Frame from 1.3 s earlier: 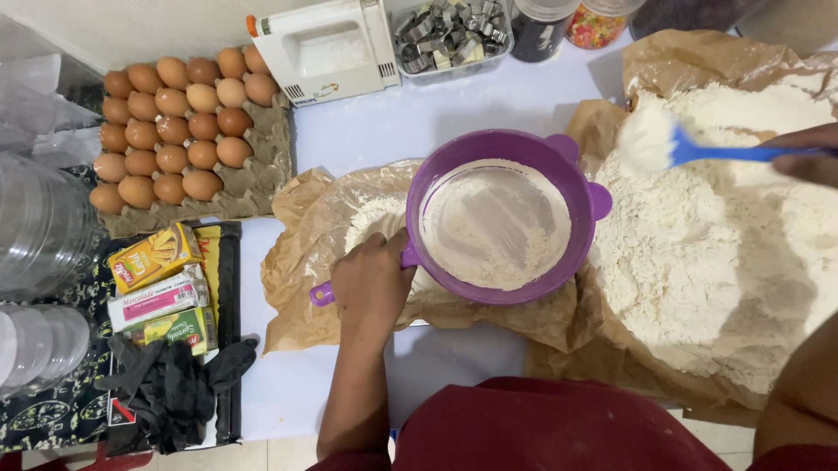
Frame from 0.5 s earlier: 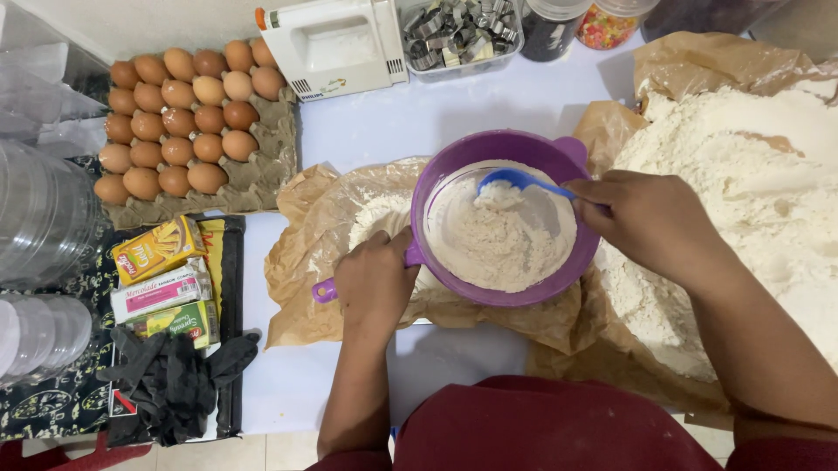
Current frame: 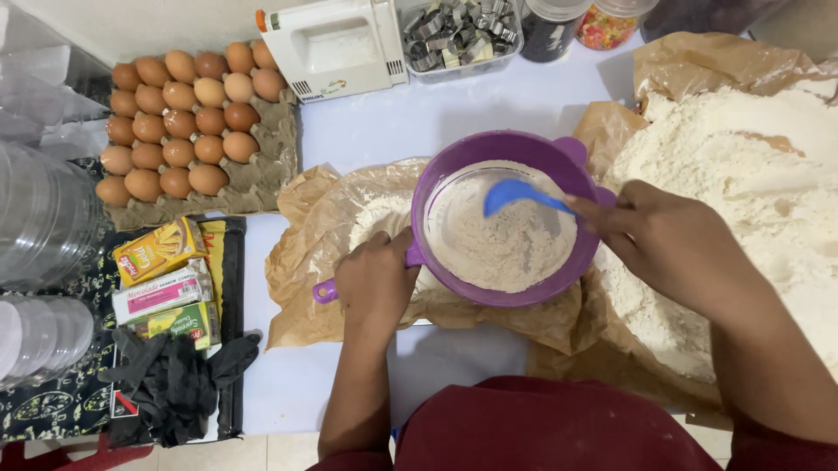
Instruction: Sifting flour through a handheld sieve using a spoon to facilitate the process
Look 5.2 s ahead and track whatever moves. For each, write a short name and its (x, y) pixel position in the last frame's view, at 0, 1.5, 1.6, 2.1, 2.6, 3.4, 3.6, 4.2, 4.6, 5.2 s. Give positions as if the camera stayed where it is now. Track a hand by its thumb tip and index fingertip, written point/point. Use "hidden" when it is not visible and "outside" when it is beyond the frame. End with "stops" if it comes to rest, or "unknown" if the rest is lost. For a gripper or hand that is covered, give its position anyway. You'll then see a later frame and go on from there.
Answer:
blue plastic spoon: (517, 192) (512, 209) (502, 187) (537, 220) (499, 189) (495, 186) (532, 194) (514, 181) (564, 229) (568, 234)
right hand: (601, 234)/(571, 203) (599, 259)/(556, 218) (590, 247)/(546, 201) (656, 294)/(585, 236) (583, 255)/(543, 214) (588, 248)/(535, 201) (620, 259)/(567, 211) (594, 248)/(555, 210) (644, 299)/(603, 256) (632, 321)/(603, 261)

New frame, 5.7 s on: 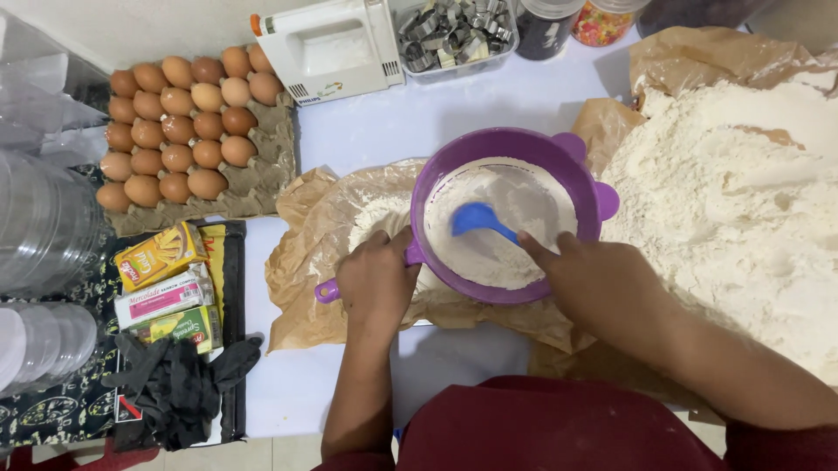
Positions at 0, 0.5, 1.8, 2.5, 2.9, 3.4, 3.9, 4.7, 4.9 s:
blue plastic spoon: (483, 218) (492, 225) (540, 218) (504, 243) (475, 201) (514, 232) (513, 229) (554, 212) (504, 222)
left hand: (412, 265)/(408, 235) (410, 257)/(410, 242) (413, 265)/(409, 236) (413, 259)/(409, 241) stops
right hand: (578, 302)/(539, 248) (577, 329)/(533, 241) (622, 287)/(587, 249) (581, 323)/(544, 256) (562, 259)/(512, 219) (595, 292)/(549, 246) (594, 292)/(548, 247) (622, 286)/(583, 229) (564, 310)/(537, 246)

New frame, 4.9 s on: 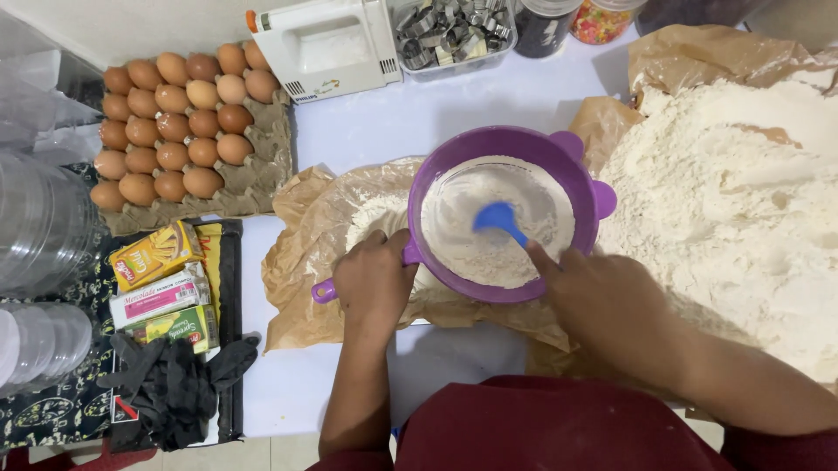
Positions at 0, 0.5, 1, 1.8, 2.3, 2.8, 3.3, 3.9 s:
blue plastic spoon: (501, 220) (538, 230) (499, 194) (494, 215) (459, 200) (533, 254) (498, 190) (459, 203)
right hand: (562, 308)/(534, 243) (609, 291)/(576, 259) (572, 266)/(542, 232) (568, 291)/(537, 250) (524, 265)/(501, 234) (636, 307)/(575, 260) (577, 252)/(541, 225) (538, 264)/(502, 233)

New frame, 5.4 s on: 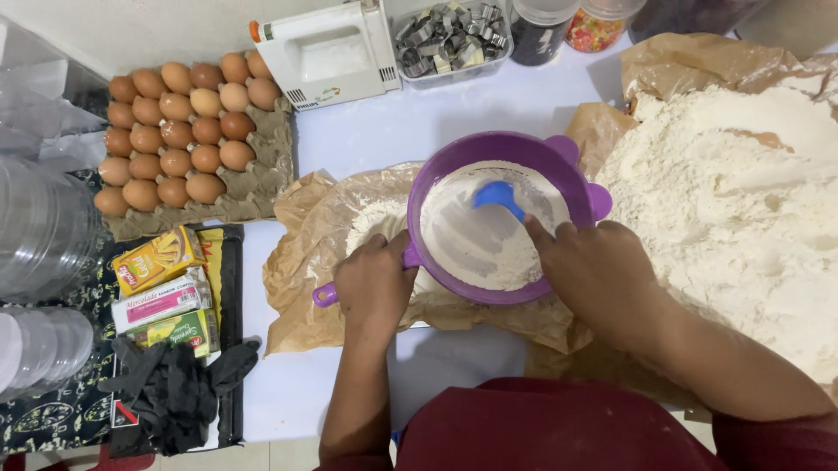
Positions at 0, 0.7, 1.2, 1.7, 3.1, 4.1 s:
blue plastic spoon: (500, 196) (512, 185) (556, 214) (545, 201) (476, 183) (506, 233)
right hand: (577, 257)/(539, 226) (590, 239)/(542, 200) (628, 268)/(591, 229) (598, 272)/(582, 255) (534, 258)/(512, 223) (573, 297)/(535, 254)

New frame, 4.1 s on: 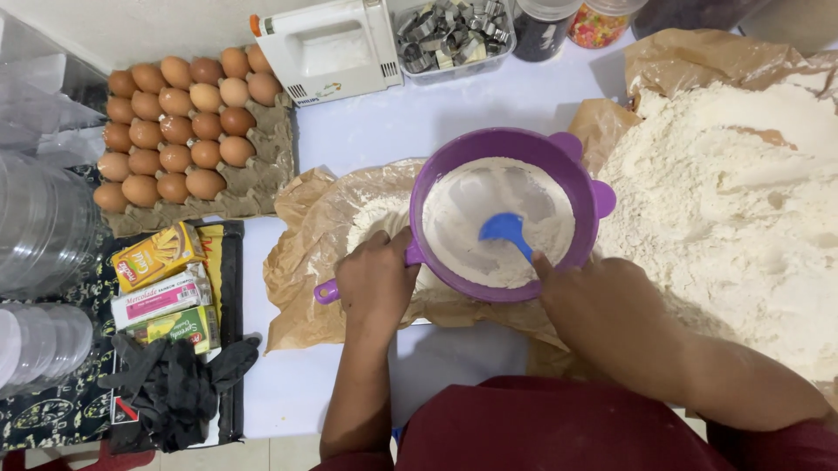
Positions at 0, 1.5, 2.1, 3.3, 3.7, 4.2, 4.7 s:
blue plastic spoon: (508, 230) (484, 171) (479, 260) (500, 197) (554, 251) (497, 203) (492, 196)
right hand: (575, 294)/(537, 251) (542, 236)/(515, 205) (573, 266)/(522, 253) (596, 246)/(528, 212) (652, 300)/(587, 254) (590, 260)/(529, 222) (585, 251)/(527, 210)

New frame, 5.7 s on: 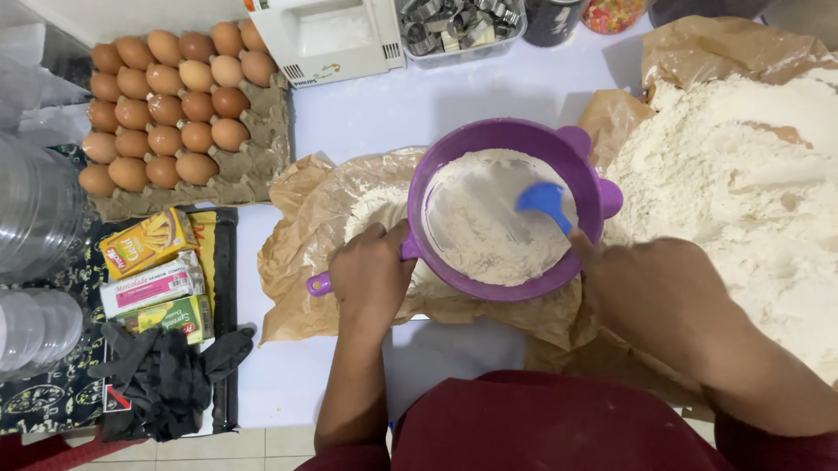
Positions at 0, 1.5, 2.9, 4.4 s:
blue plastic spoon: (547, 203) (526, 252) (505, 257) (555, 220)
right hand: (612, 282)/(575, 229) (604, 324)/(553, 266) (600, 316)/(540, 269) (630, 291)/(578, 235)

